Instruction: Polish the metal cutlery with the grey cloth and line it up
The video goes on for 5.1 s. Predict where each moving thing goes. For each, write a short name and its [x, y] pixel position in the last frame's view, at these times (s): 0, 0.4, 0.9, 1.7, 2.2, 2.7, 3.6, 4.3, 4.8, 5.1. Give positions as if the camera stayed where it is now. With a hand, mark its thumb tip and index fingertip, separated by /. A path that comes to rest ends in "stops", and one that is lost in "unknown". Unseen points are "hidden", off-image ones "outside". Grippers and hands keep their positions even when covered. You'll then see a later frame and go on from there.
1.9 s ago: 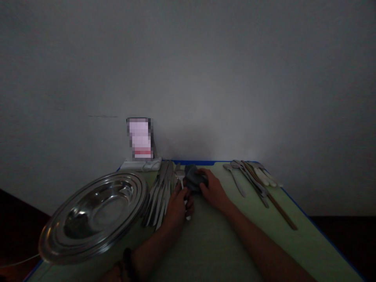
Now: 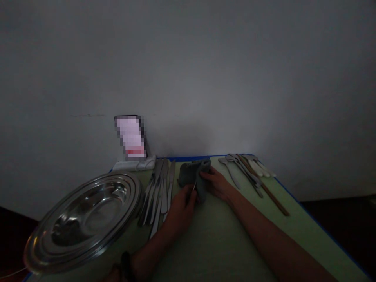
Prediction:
metal spoon: [194, 186] [195, 188] [197, 190] [198, 191] [202, 195] [203, 196] [201, 195] stops
grey cloth: [194, 176] [194, 177] [197, 173] [198, 175] [203, 173] [202, 175] [203, 175] [202, 176] [196, 178] [199, 178]
left hand: [198, 191]/[200, 194] [199, 193]/[201, 198] [203, 193]/[203, 201] [203, 194]/[203, 209] [206, 197]/[204, 213] [207, 200]/[204, 214] [206, 197]/[203, 212] [205, 197]/[202, 214] stops
right hand: [201, 174]/[199, 167] [199, 168]/[196, 167] [202, 171]/[202, 166] [200, 169]/[200, 166] [206, 162]/[201, 166] [205, 163]/[203, 167] [206, 161]/[202, 166] [208, 161]/[205, 174] [197, 168]/[195, 172] unknown

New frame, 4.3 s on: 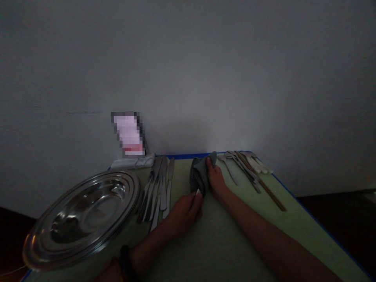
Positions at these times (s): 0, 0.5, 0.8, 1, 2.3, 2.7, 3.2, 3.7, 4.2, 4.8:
metal spoon: [198, 192] [197, 192] [196, 192] [199, 195] [195, 178] [195, 182] [196, 186] [197, 189] [195, 188] [199, 194]
grey cloth: [200, 173] [195, 175] [197, 175] [199, 175] [199, 167] [194, 168] [194, 172] [196, 170] [194, 170] [197, 172]
left hand: [203, 193]/[200, 210] [201, 194]/[199, 208] [202, 194]/[198, 209] [204, 198]/[201, 213] [197, 186]/[198, 202] [199, 188]/[198, 205] [202, 191]/[199, 208] [201, 195]/[203, 202] [200, 189]/[200, 203] [201, 202]/[198, 216]
right hand: [207, 158]/[203, 170] [196, 165]/[193, 169] unknown

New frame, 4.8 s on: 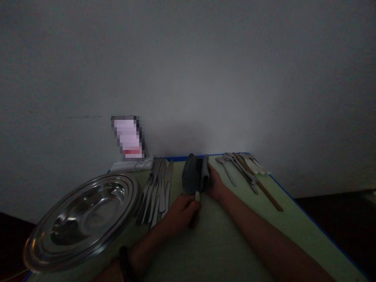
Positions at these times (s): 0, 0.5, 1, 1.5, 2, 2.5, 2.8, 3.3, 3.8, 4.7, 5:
metal spoon: [197, 196] [197, 185] [199, 197] [191, 179] [196, 188] [196, 191] [194, 182] [194, 190] [195, 191] [196, 193] [197, 194]
left hand: [200, 204]/[197, 218] [198, 192]/[202, 204] [205, 201]/[203, 214] [192, 186]/[195, 199] [199, 193]/[199, 208] [201, 194]/[200, 208] [196, 189]/[196, 202] [200, 193]/[198, 208] [200, 193]/[199, 209] stops
right hand: [203, 160]/[194, 163] [203, 157]/[194, 163] [195, 165]/[193, 169] [208, 161]/[200, 161] [200, 162]/[198, 160] [198, 164]/[197, 163] [212, 155]/[199, 157] [203, 160]/[196, 163] [204, 159]/[199, 162] [199, 161]/[197, 163] [204, 159]/[198, 163]

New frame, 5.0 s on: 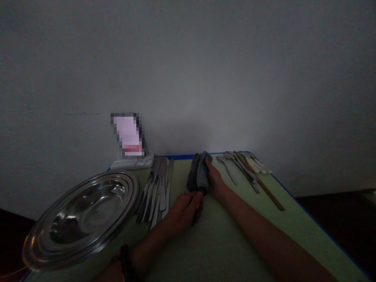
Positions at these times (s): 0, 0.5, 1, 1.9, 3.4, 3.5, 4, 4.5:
metal spoon: [198, 193] [200, 195] [195, 204] [196, 198] hidden hidden hidden hidden
grey cloth: [199, 173] [198, 174] [198, 174] [197, 175] [192, 171] [193, 170] [191, 169] [192, 163]
left hand: [202, 192]/[201, 210] [205, 194]/[204, 213] [201, 186]/[201, 212] [203, 194]/[196, 220] [200, 190]/[198, 211] [198, 189]/[196, 209] [196, 188]/[196, 203] [191, 182]/[193, 193]
right hand: [205, 158]/[198, 162] [203, 158]/[198, 162] [203, 157]/[196, 164] [197, 162]/[195, 166] [196, 165]/[195, 161] [196, 165]/[195, 162] [195, 163]/[193, 162] [195, 155]/[193, 153]

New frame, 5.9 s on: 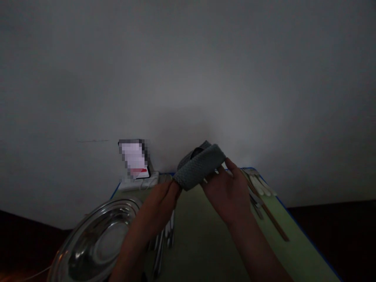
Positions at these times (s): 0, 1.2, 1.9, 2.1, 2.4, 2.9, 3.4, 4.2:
metal spoon: [196, 154] hidden hidden hidden hidden hidden hidden [193, 200]
left hand: [181, 183]/[181, 199] [189, 194]/[191, 205] [194, 192]/[185, 205] [182, 183]/[179, 201] [183, 190]/[186, 200] [186, 181]/[186, 197] [190, 189]/[186, 197] [195, 216]/[187, 218]
right hand: [224, 158]/[216, 154] [210, 160]/[208, 155] [208, 162]/[206, 156] [212, 161]/[206, 155] [206, 163]/[205, 158] [208, 163]/[202, 160] [208, 162]/[206, 159] [213, 158]/[205, 157]

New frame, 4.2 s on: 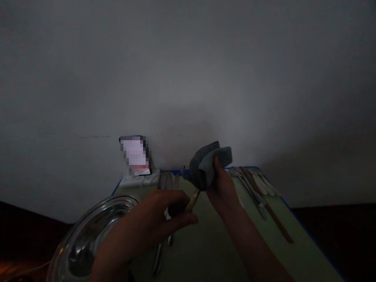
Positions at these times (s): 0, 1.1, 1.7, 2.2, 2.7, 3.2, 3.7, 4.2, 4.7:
metal spoon: [193, 199] [188, 186] [188, 186] hidden hidden hidden hidden [177, 186] [184, 191]
grey cloth: [207, 164] [208, 187] [208, 184] [204, 165] [208, 163] [205, 162] [204, 162] [205, 189] [213, 190]
left hand: [196, 216]/[188, 217] [179, 194]/[172, 203] [183, 195]/[178, 212] [185, 188]/[186, 204] [189, 189]/[191, 201] [199, 189]/[190, 192] [190, 179]/[190, 198] [166, 193]/[164, 201] [175, 201]/[180, 204]
right hand: [216, 156]/[207, 154] [208, 183]/[204, 182] [207, 178]/[202, 178] [212, 158]/[203, 158] [211, 159]/[210, 155] [212, 158]/[208, 158] [207, 160]/[201, 158] [206, 186]/[200, 183] [218, 187]/[213, 186]

